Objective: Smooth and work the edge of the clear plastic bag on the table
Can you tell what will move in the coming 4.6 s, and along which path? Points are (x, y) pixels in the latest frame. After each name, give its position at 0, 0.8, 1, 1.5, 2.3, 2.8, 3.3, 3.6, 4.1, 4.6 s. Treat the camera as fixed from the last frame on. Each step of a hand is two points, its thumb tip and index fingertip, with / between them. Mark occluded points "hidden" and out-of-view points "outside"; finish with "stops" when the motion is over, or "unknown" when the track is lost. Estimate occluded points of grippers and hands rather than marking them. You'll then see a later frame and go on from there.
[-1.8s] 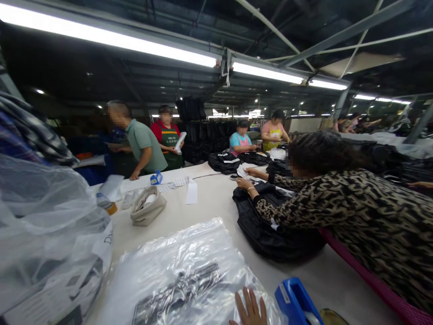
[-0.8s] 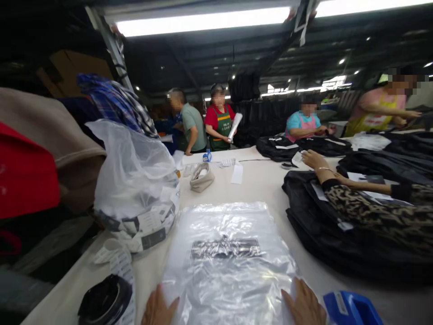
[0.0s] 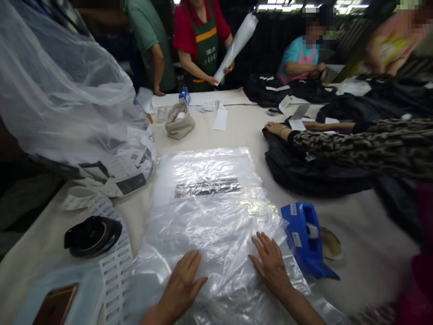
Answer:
stack of clear plastic bags with black print: (210, 226) (214, 217) stops
left hand: (201, 276)/(201, 255) (256, 241)/(244, 234) (259, 244)/(243, 229) (257, 238)/(255, 236) (244, 228)/(243, 234) (244, 231)/(241, 223) (246, 238)/(247, 229) (243, 233)/(240, 226) (241, 236)/(239, 227) (248, 230)/(248, 235)
right hand: (251, 254)/(251, 238) (265, 242)/(269, 237) (258, 236)/(264, 235) (264, 237)/(261, 243) (261, 240)/(257, 247) (269, 244)/(258, 230) (257, 233)/(253, 236) (260, 235)/(257, 241) (254, 232)/(252, 238) (253, 236)/(251, 243)

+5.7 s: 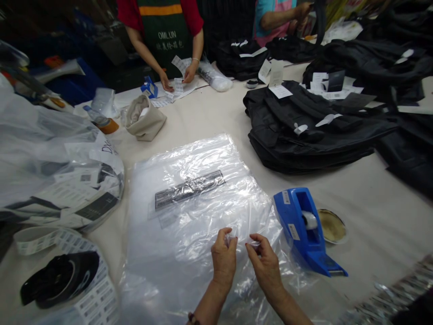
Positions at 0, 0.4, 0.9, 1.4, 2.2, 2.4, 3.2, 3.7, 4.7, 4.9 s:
left hand: (233, 237)/(231, 231) (233, 232)/(236, 237) (211, 229)/(209, 217) (299, 323)/(281, 289) (262, 255)/(259, 263) (253, 245)/(248, 255) (266, 253)/(266, 245) (266, 251)/(262, 243) (259, 239)/(258, 245) (252, 236)/(251, 244)
right hand: (248, 243)/(250, 237) (237, 251)/(232, 235) (262, 265)/(256, 255) (338, 316)/(339, 304) (328, 307)/(326, 298) (331, 311)/(329, 302) (277, 253)/(276, 243) (280, 259)/(279, 248) stops

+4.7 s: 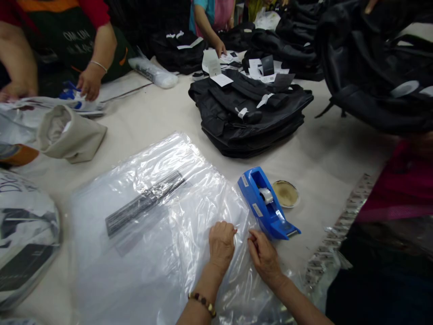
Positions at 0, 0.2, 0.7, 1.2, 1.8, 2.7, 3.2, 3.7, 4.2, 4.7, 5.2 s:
left hand: (231, 229)/(232, 235) (224, 229)/(225, 236) (224, 230)/(222, 237) (213, 232)/(224, 226) (225, 231)/(235, 220) (212, 228)/(217, 232) (226, 228)/(227, 219) (227, 225)/(233, 220) (225, 223)/(220, 230) (224, 224)/(222, 229) (222, 225)/(231, 219)
right hand: (251, 241)/(247, 232) (252, 241)/(248, 232) (240, 223)/(240, 223) (236, 227)/(230, 223) (237, 233)/(230, 230) (244, 223)/(241, 215) (237, 227)/(233, 228) (238, 231)/(231, 230) (240, 223)/(239, 218) (239, 224)/(235, 226) (233, 229)/(229, 229)

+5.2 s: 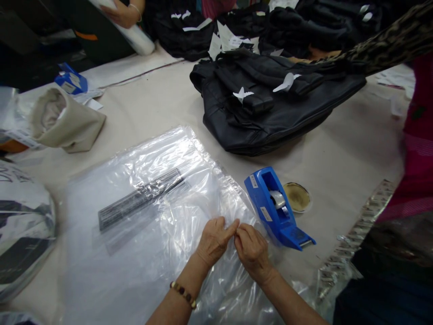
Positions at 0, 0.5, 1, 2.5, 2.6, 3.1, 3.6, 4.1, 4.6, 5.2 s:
left hand: (227, 228)/(236, 221) (230, 231)/(230, 233) (232, 228)/(232, 231) (227, 229)/(230, 232) (227, 229)/(233, 228) (229, 230)/(235, 224) (226, 230)/(233, 221) (225, 229)/(234, 216) (227, 227)/(235, 220) (226, 226)/(238, 214)
right hand: (239, 233)/(235, 233) (241, 232)/(240, 221) (241, 236)/(240, 225) (243, 232)/(243, 218) (243, 235)/(239, 218) (244, 238)/(234, 225) (235, 223)/(237, 226) (230, 224)/(241, 229) (231, 220)/(242, 227) (233, 224)/(235, 228)

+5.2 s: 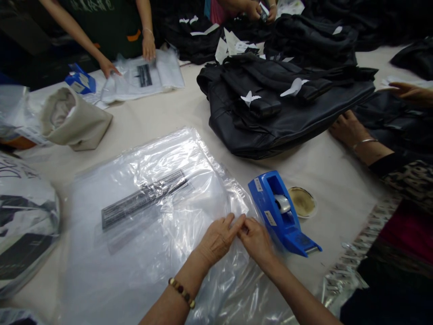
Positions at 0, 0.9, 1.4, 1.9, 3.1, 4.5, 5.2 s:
left hand: (230, 228)/(242, 217) (220, 238)/(226, 243) (225, 233)/(237, 227) (222, 232)/(226, 237) (225, 230)/(233, 220) (224, 230)/(233, 218) (222, 227)/(234, 215)
right hand: (237, 227)/(239, 231) (245, 233)/(242, 223) (239, 233)/(234, 238) (241, 228)/(242, 218) (241, 230)/(233, 225) (241, 232)/(240, 218) (239, 241)/(227, 232)

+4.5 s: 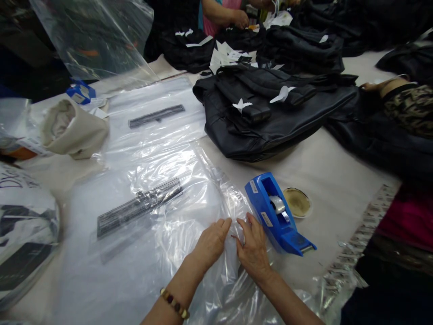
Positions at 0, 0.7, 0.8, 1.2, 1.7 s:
left hand: (222, 233)/(230, 221) (220, 230)/(231, 218) (219, 230)/(230, 216) (221, 231)/(237, 222) (210, 236)/(224, 239)
right hand: (238, 235)/(237, 220) (237, 243)/(224, 234) (237, 243)/(224, 235) (236, 248)/(221, 240) (299, 277)/(305, 257)

